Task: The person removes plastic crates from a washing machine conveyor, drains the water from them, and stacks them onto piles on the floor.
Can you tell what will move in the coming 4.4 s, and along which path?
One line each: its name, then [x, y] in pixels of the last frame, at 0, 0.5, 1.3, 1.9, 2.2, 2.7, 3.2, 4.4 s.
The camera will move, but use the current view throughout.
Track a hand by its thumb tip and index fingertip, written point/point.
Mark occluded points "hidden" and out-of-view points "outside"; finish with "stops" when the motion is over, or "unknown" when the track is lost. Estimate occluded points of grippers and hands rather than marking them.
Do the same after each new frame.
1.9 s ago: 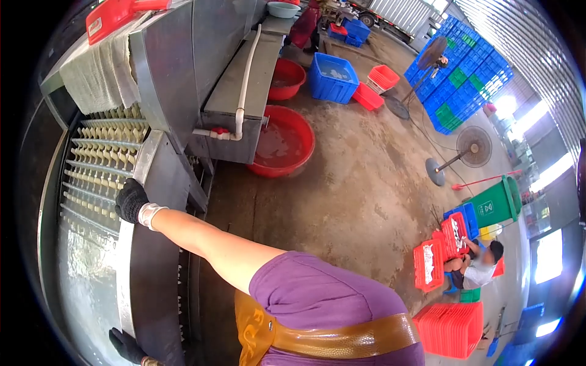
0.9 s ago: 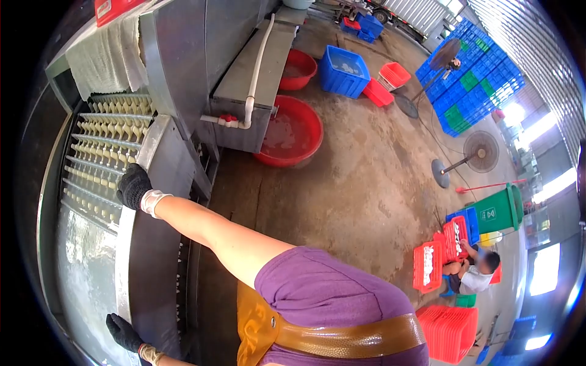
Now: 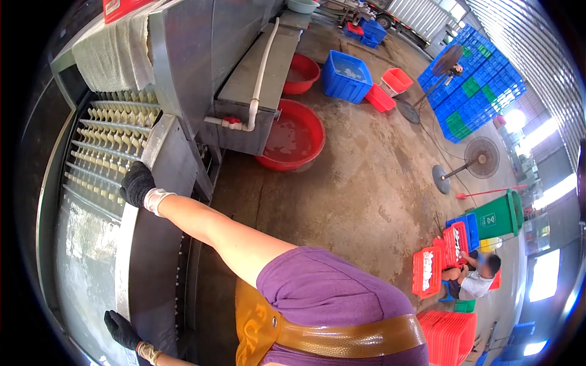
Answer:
blue plastic crate: hidden hidden [133, 86] [133, 86] [133, 86] [133, 86] [105, 116] [61, 270]
left hand: [110, 313]/[106, 312] [109, 308]/[104, 308] [106, 301]/[102, 301] [105, 296]/[102, 295] [106, 295]/[102, 293] [105, 298]/[103, 298] [106, 301]/[104, 299] outside/[122, 363]
right hand: [123, 191]/[131, 188] [124, 186]/[132, 184] [124, 178]/[131, 177] [126, 172]/[133, 170] [126, 170]/[134, 167] [126, 176]/[132, 171] [131, 132]/[128, 133] [73, 263]/[61, 242]

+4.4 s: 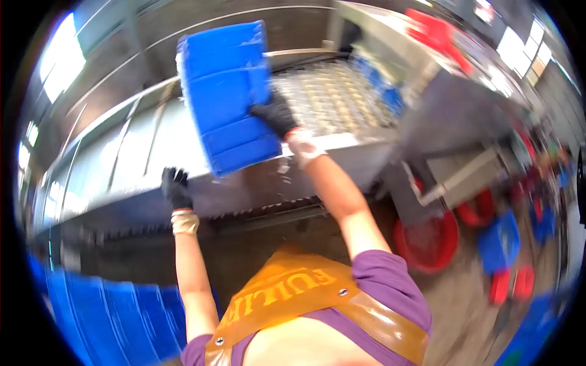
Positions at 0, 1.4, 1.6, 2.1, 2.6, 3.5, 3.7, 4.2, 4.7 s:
blue plastic crate: [229, 97] [57, 230] hidden hidden [46, 268] stops
blue plastic crate: [377, 81] [377, 81] [377, 81] [377, 81] [377, 81] [368, 74] [360, 77] [297, 72] [221, 103]
right hand: [251, 106]/[257, 92] [110, 212]/[106, 177] [64, 253]/[52, 218] [60, 290]/[50, 276] [331, 117]/[329, 117] [379, 100]/[372, 98] [354, 105]/[351, 103] [326, 90]/[333, 80] [228, 132]/[223, 105]

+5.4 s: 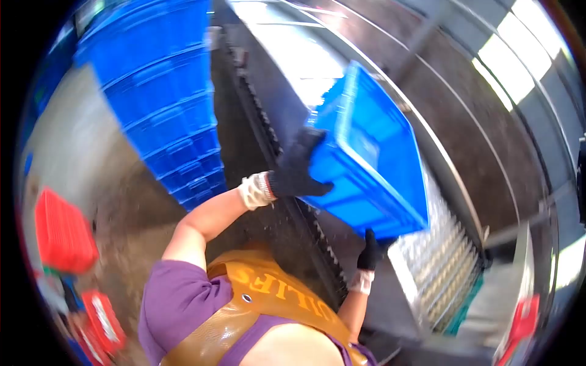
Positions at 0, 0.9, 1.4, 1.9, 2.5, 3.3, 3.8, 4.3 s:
blue plastic crate: [371, 156] outside outside stops
teal plastic crate: [465, 307] [465, 307] [465, 307] [465, 307] [467, 292] [465, 277] [447, 222] [426, 170]
left hand: [329, 184]/[326, 134] [88, 24]/[82, 32] [98, 95]/[93, 90] [280, 189]/[280, 182] [289, 223]/[291, 220] [237, 222]/[238, 220] [247, 195]/[248, 193] [293, 155]/[285, 108]
right hand: [369, 231]/[395, 228] outside [227, 100]/[225, 88] [445, 299]/[455, 311] [454, 298]/[456, 302] [444, 283]/[440, 275] [451, 249]/[455, 251] [417, 211]/[440, 205]

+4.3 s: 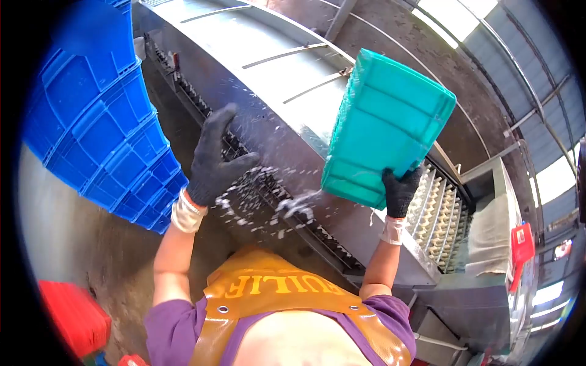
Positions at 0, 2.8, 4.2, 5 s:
tall stack of blue crates: [110, 146] [116, 163] [79, 94] [75, 94]
left hand: [254, 155]/[232, 109] [54, 148]/[45, 149] [54, 143]/[51, 140] [59, 131]/[59, 131]
right hand: [388, 170]/[409, 160] [160, 186]/[164, 190] [136, 153]/[136, 151] [145, 169]/[146, 165]

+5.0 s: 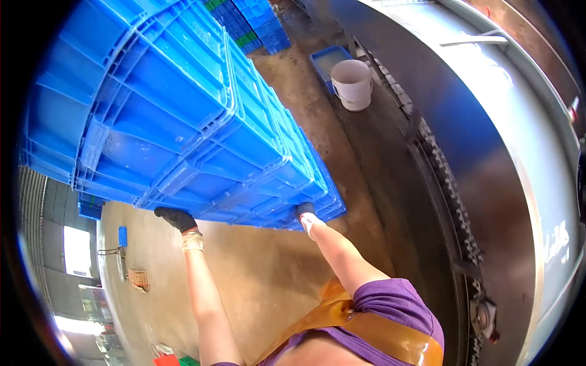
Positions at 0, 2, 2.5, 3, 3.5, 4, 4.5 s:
tall stack of blue crates: [183, 133] [202, 134] [222, 152] stops
left hand: [158, 208]/[161, 197] [172, 200]/[169, 191] [234, 225]/[231, 219] [341, 360]/[342, 353] outside outside outside
right hand: [301, 200]/[302, 195] [295, 201]/[298, 196] [329, 276]/[336, 268] outside outside outside outside

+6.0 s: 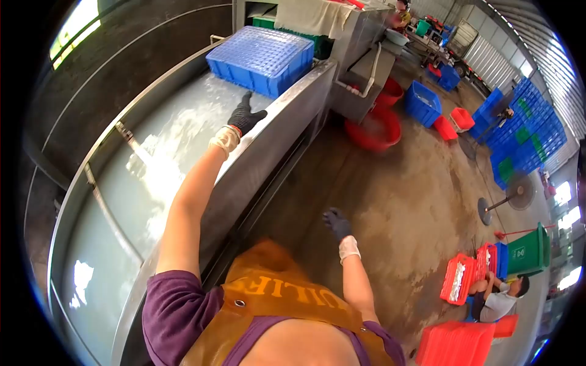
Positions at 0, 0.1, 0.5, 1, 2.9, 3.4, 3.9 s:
shallow light-blue plastic crate: [261, 60] [261, 60] [262, 55] [267, 48] [340, 257] stops
green plastic crate: [288, 30] [288, 30] [288, 30] [288, 30] [302, 25] [299, 23] [286, 32]
left hand: [266, 114]/[247, 93] [271, 101]/[251, 81] [280, 73]/[259, 62] [266, 51]/[245, 53] [334, 220]/[330, 221] [344, 201]/[339, 210] [319, 110]/[306, 121]
right hand: [327, 216]/[328, 211] [325, 181]/[324, 178] [327, 110]/[325, 110] [293, 72]/[287, 68] [311, 48]/[310, 45] [312, 37]/[304, 42] [299, 37]/[294, 32]

